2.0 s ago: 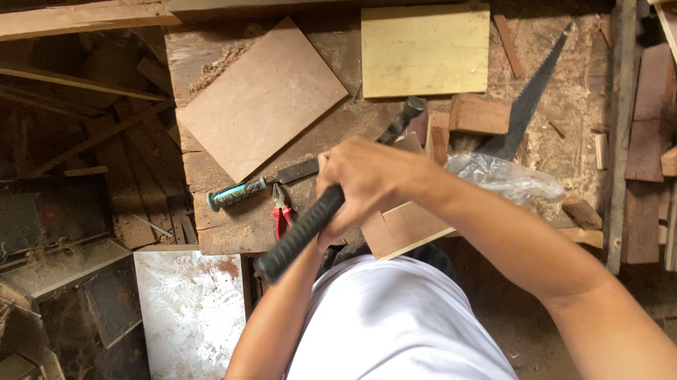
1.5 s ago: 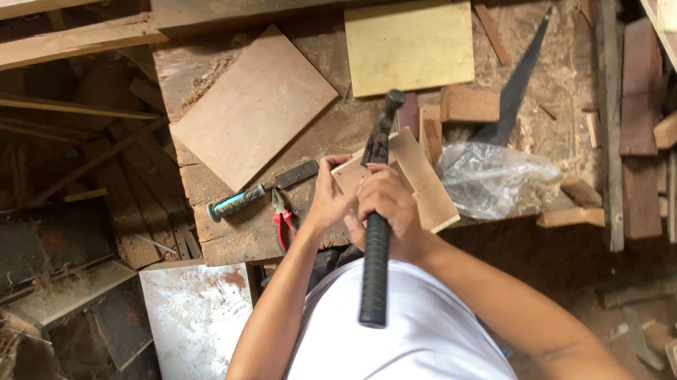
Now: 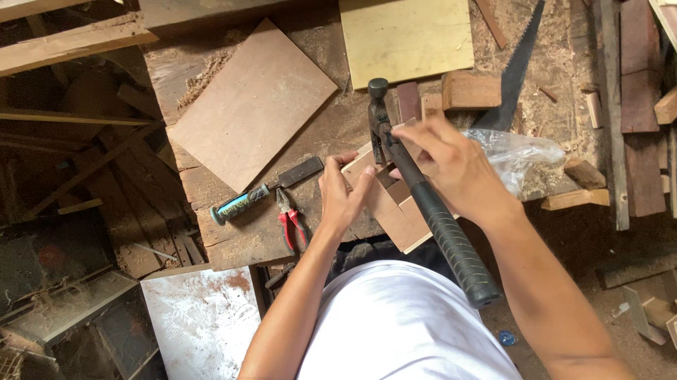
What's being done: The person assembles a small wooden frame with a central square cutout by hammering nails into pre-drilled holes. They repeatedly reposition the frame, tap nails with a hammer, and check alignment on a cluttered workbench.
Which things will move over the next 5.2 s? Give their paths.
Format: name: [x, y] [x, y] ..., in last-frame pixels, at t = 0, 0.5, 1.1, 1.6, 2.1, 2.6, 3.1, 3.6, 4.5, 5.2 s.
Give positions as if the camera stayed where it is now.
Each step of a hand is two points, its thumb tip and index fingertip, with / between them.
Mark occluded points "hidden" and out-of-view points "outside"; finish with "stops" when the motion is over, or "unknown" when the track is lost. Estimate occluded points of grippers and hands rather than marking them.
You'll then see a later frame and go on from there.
black-handled claw hammer: [416, 182] [415, 188] [406, 194] [400, 169] [465, 162] [448, 183] [438, 188] [456, 180] [442, 184] [430, 186]
left hand: [369, 170]/[351, 156] [389, 180]/[360, 154] [379, 173]/[356, 158] [378, 177]/[357, 160] [378, 176]/[360, 153] [377, 178]/[358, 154] [377, 177]/[356, 154] [375, 176]/[354, 156] [372, 171]/[350, 153] [368, 173]/[351, 156]
right hand: [394, 176]/[396, 134] [395, 178]/[385, 137] [391, 191]/[390, 135] [380, 137]/[377, 130] [454, 162]/[453, 132] [438, 188]/[445, 161] [430, 185]/[440, 158] [441, 179]/[452, 155] [435, 190]/[442, 161] [422, 184]/[434, 155]

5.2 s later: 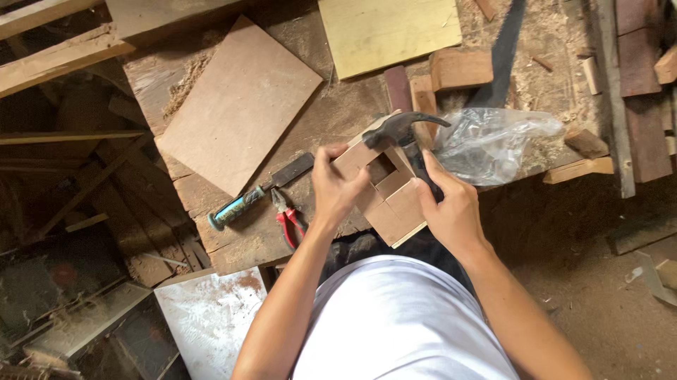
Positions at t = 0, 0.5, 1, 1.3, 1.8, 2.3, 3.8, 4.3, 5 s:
black-handled claw hammer: [428, 179] [459, 182] [450, 179] [467, 177] [431, 182] [439, 172] [426, 170] [401, 181] [432, 172]
wooden box frame with square cutout: [389, 180] [394, 178] [394, 179] [394, 182] [393, 182] [394, 183] [392, 184] [398, 185] [399, 191]
left hand: [366, 171]/[347, 156] [370, 168]/[342, 150] [356, 169]/[347, 153] [355, 167]/[347, 155] [356, 167]/[347, 157] [357, 166]/[351, 157] [357, 164]/[350, 156] [358, 163]/[349, 153] [348, 164]/[345, 151]
right hand: [419, 178]/[429, 148] [448, 182]/[454, 161] [444, 184]/[446, 157] [454, 177]/[459, 146] [427, 180]/[430, 160] [434, 177]/[436, 147] [420, 170]/[424, 142] [400, 187]/[401, 157] [424, 180]/[431, 144]

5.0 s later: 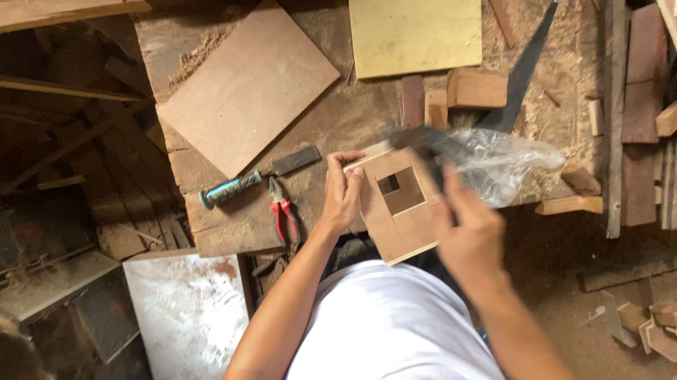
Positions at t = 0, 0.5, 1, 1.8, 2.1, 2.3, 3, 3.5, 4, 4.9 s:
black-handled claw hammer: [444, 190] [454, 193] [458, 193] [433, 197] [473, 197] [435, 199] [460, 182] [455, 176] [471, 185] [471, 197]
left hand: [357, 166]/[355, 153] [356, 168]/[356, 156] [351, 167]/[353, 156] [355, 168]/[356, 159] [355, 167]/[357, 158] [356, 167]/[359, 158] [338, 180]/[346, 157] [355, 168]/[346, 153] [340, 178]/[337, 170] [340, 200]/[333, 192]
right hand: [435, 196]/[450, 161] [444, 198]/[458, 162] [452, 193]/[465, 163] [433, 197]/[438, 175] [457, 198]/[472, 176] [433, 205]/[438, 173] [449, 180]/[461, 151] [443, 177]/[452, 151] [461, 190]/[471, 168] [461, 197]/[475, 177]

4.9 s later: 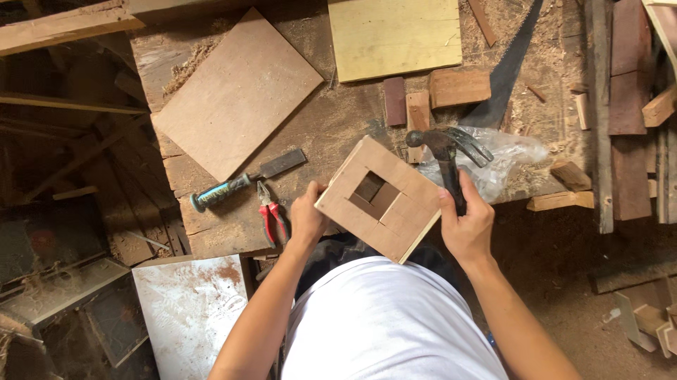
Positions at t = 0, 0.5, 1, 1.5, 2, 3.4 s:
black-handled claw hammer: [453, 188] [432, 150] [424, 144] [423, 141] [429, 126] [417, 114]
wooden box frame with square cutout: [381, 199] [369, 188] [361, 179] [358, 175] [367, 173] [371, 172]
left hand: [332, 197]/[325, 190] [331, 205]/[318, 195] [317, 186]/[304, 180] [314, 174]/[304, 167] [333, 200]/[329, 182] [309, 131]/[320, 146]
right hand: [443, 189]/[456, 169] [421, 152]/[432, 127] [413, 148]/[422, 124] [412, 147]/[416, 126] [419, 131]/[426, 104] [404, 116]/[417, 85]

